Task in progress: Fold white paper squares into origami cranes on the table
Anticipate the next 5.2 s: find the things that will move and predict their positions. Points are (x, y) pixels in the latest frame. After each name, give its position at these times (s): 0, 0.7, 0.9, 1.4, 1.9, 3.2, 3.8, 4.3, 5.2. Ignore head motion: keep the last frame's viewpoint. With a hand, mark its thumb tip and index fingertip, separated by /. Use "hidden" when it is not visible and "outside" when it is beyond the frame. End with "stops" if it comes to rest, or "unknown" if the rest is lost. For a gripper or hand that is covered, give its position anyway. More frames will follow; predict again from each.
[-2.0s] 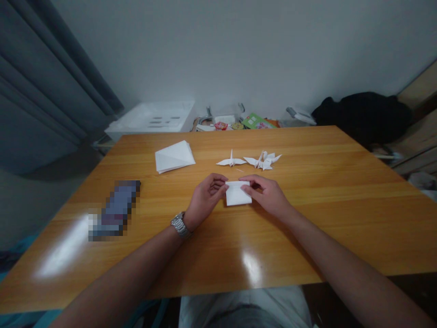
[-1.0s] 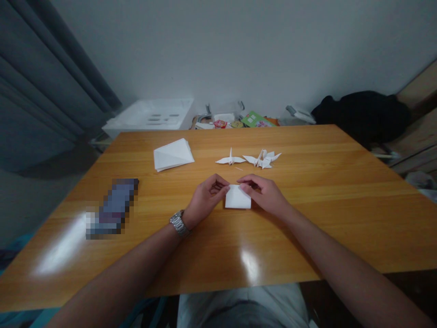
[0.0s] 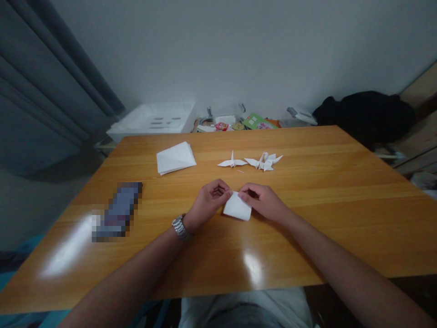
folded white paper: (238, 207) (240, 194) (240, 193) (239, 192) (236, 193) (241, 198) (234, 200) (235, 201) (242, 192)
right hand: (240, 195)/(239, 199) (245, 185)/(247, 190) (246, 183)/(248, 190) (247, 184)/(248, 191) (244, 185)/(246, 192) (246, 186)/(249, 193) (242, 190)/(242, 195) (242, 190)/(240, 197) (249, 183)/(247, 187)

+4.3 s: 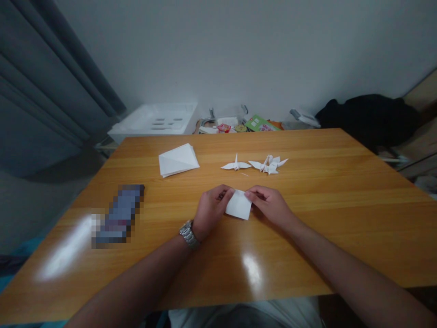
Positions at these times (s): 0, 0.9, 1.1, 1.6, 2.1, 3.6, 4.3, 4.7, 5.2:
folded white paper: (239, 205) (247, 196) (246, 195) (249, 192) (248, 192) (241, 212) (239, 206) (243, 203) (243, 203)
left hand: (234, 191)/(234, 196) (240, 195)/(240, 200) (240, 195)/(240, 201) (241, 196)/(243, 204) (238, 194)/(237, 202) (237, 195)/(235, 202) (232, 193)/(233, 193) (238, 209)/(240, 196) (239, 208)/(240, 190)
right hand: (246, 194)/(245, 200) (254, 187)/(252, 190) (254, 185)/(252, 190) (257, 182)/(254, 187) (257, 184)/(254, 187) (245, 199)/(246, 205) (248, 195)/(244, 198) (249, 192)/(246, 196) (249, 196)/(248, 194)

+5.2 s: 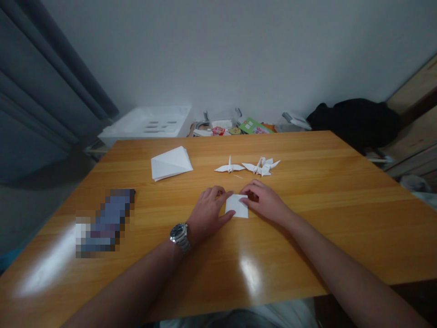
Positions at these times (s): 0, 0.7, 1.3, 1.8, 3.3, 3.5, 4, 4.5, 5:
folded white paper: (237, 206) (241, 210) (237, 218) (232, 207) (230, 195) stops
left hand: (233, 212)/(233, 193) (229, 198)/(231, 206) (231, 215)/(240, 203) (232, 211)/(229, 195) (231, 207)/(233, 203) (231, 208)/(232, 205) (234, 211)/(233, 205) (231, 206)/(231, 203) (236, 220)/(240, 209)
right hand: (242, 199)/(242, 197) (248, 192)/(242, 204) (243, 205)/(239, 203) (237, 217)/(230, 213) (247, 215)/(237, 207) (248, 213)/(238, 207) (246, 212)/(237, 202) (245, 210)/(239, 205) (248, 195)/(244, 198)

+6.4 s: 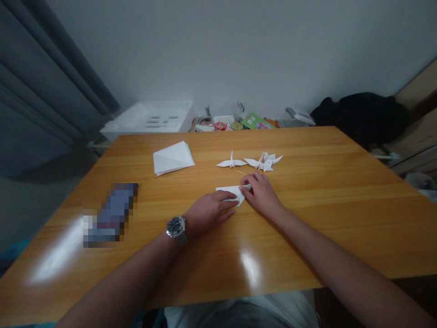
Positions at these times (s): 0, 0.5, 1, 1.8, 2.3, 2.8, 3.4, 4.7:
folded white paper: (233, 193) (233, 193) (233, 193) (233, 193) (232, 192) (232, 191) (233, 184) (235, 184)
left hand: (235, 212)/(239, 205) (235, 213)/(242, 205) (235, 213)/(242, 206) (234, 211)/(242, 203) (235, 215)/(243, 204) (235, 217)/(242, 202) (236, 214)/(241, 195) (236, 214)/(241, 196)
right hand: (242, 187)/(243, 186) (241, 188)/(243, 186) (241, 187)/(243, 186) (241, 187)/(242, 185) (241, 187)/(242, 186) (241, 185)/(241, 185) (250, 200)/(238, 189) (260, 181)/(254, 173)

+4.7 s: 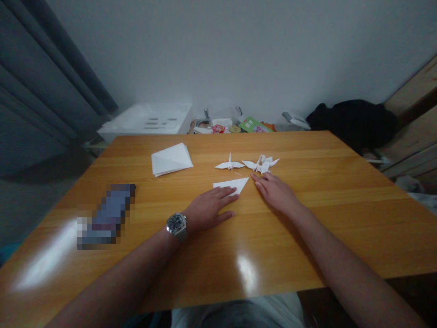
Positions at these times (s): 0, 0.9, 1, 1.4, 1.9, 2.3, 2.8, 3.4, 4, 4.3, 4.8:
left hand: (234, 215)/(239, 197) (232, 216)/(238, 197) (231, 216)/(237, 197) (232, 216)/(239, 198) (232, 214)/(235, 200) (230, 207)/(233, 194) (228, 207)/(231, 193) (228, 204)/(231, 195) (226, 198)/(226, 198) (224, 192)/(224, 193) (222, 192)/(218, 189)
right hand: (257, 183)/(251, 176) (242, 207)/(235, 188) (242, 204)/(235, 186) (247, 192)/(245, 177) (247, 194)/(243, 178) (245, 203)/(239, 196) (245, 203)/(236, 196) (244, 199)/(240, 201) (243, 196)/(240, 194) (242, 193)/(242, 186) (245, 191)/(243, 190)

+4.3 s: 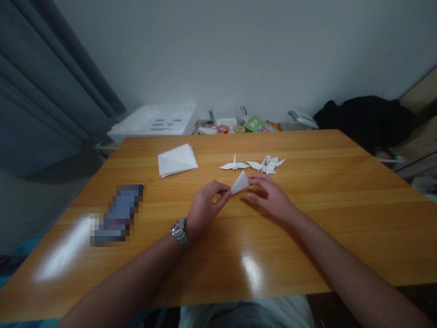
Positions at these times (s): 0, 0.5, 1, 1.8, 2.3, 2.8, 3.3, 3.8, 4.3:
folded white paper: (240, 184) (241, 192) (241, 197) (235, 194) (239, 195) stops
left hand: (230, 193)/(230, 193) (228, 192)/(223, 189) (240, 212)/(235, 195) (236, 203)/(233, 193) (239, 210)/(238, 201) (241, 219)/(244, 207) stops
right hand: (248, 194)/(247, 187) (250, 192)/(248, 190) (249, 194)/(244, 190) (250, 211)/(241, 201) (253, 195)/(251, 196) (253, 193)/(253, 193) stops

